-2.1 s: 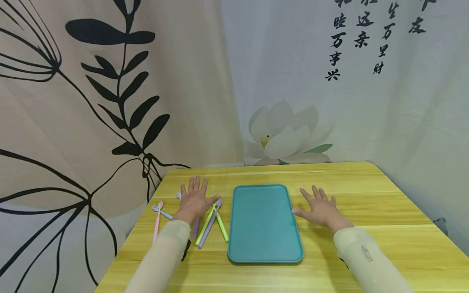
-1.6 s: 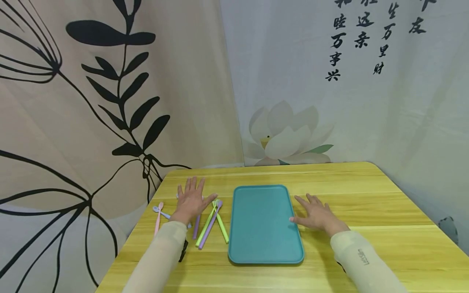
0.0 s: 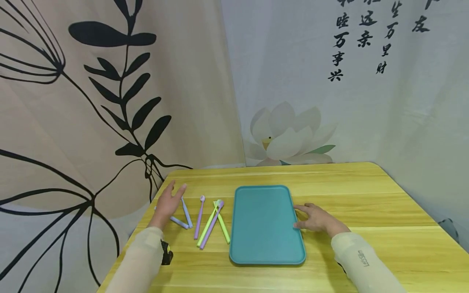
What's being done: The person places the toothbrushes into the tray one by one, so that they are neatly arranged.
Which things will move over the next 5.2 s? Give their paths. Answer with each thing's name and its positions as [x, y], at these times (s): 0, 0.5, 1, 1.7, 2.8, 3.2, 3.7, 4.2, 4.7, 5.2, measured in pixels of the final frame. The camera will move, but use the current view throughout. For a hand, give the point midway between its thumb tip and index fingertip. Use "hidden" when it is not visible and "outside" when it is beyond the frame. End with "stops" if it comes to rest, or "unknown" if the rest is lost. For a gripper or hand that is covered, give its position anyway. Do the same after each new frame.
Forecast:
pink toothbrush: [159, 223] [159, 223] [159, 223] [159, 223] [155, 229] [154, 228] [154, 228] [155, 218] [171, 206] [195, 200]
left hand: [174, 182] [160, 187] [155, 201] [155, 214] [157, 220] [157, 220] [154, 221] [154, 209] [170, 197] [194, 191]

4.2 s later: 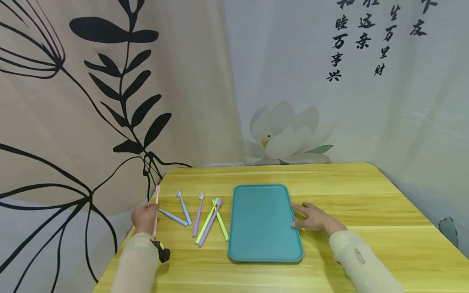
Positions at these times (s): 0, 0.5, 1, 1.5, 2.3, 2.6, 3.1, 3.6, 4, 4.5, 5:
pink toothbrush: [156, 211] [172, 200] [196, 193] [223, 192] [257, 200] [267, 203] [278, 209] [282, 212] stops
left hand: [153, 206] [168, 194] [193, 189] [220, 188] [254, 194] [264, 198] [274, 205] [279, 209] [280, 212] [279, 212] [276, 205]

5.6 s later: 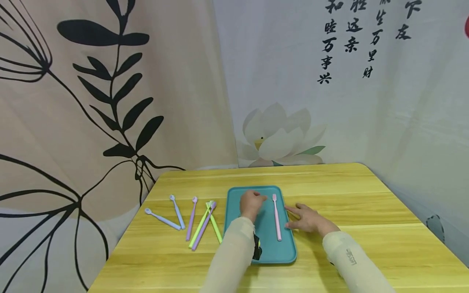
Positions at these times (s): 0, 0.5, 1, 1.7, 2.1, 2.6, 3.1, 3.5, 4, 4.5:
left hand: [259, 196] [242, 188] [226, 184] [199, 182] [191, 186] [195, 195] [197, 203] [198, 208] [199, 212] [199, 214]

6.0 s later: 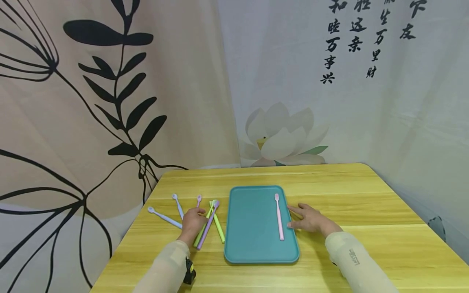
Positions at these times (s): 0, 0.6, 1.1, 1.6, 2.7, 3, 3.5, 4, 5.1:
green toothbrush: [204, 224] [203, 224] [201, 210] [199, 203] [200, 199] [205, 197] [218, 195] [231, 195] [257, 202]
purple toothbrush: [208, 225] [208, 225] [206, 221] [205, 217] stops
left hand: [201, 215] [201, 216] [197, 209] [196, 203] [197, 192] [200, 190] [212, 189] [226, 190] [253, 196]

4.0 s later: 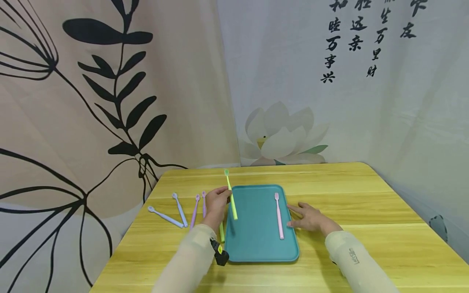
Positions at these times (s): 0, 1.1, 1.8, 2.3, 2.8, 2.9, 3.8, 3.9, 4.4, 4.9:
green toothbrush: [231, 195] [258, 201] [267, 210] [270, 215] [269, 220] [268, 220] [268, 217] stops
left hand: [226, 189] [253, 195] [262, 205] [264, 209] [264, 213] [263, 214] [262, 210] stops

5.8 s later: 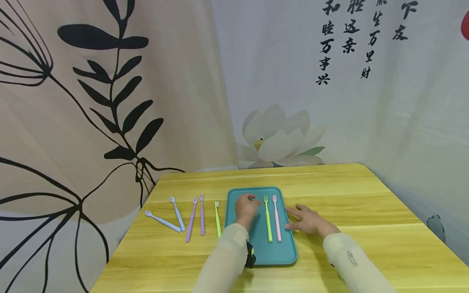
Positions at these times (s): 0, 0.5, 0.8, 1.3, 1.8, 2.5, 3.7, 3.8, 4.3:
left hand: [254, 199] [239, 189] [226, 184] [204, 183] [183, 190] [158, 206] [160, 220] [161, 219] [160, 224]

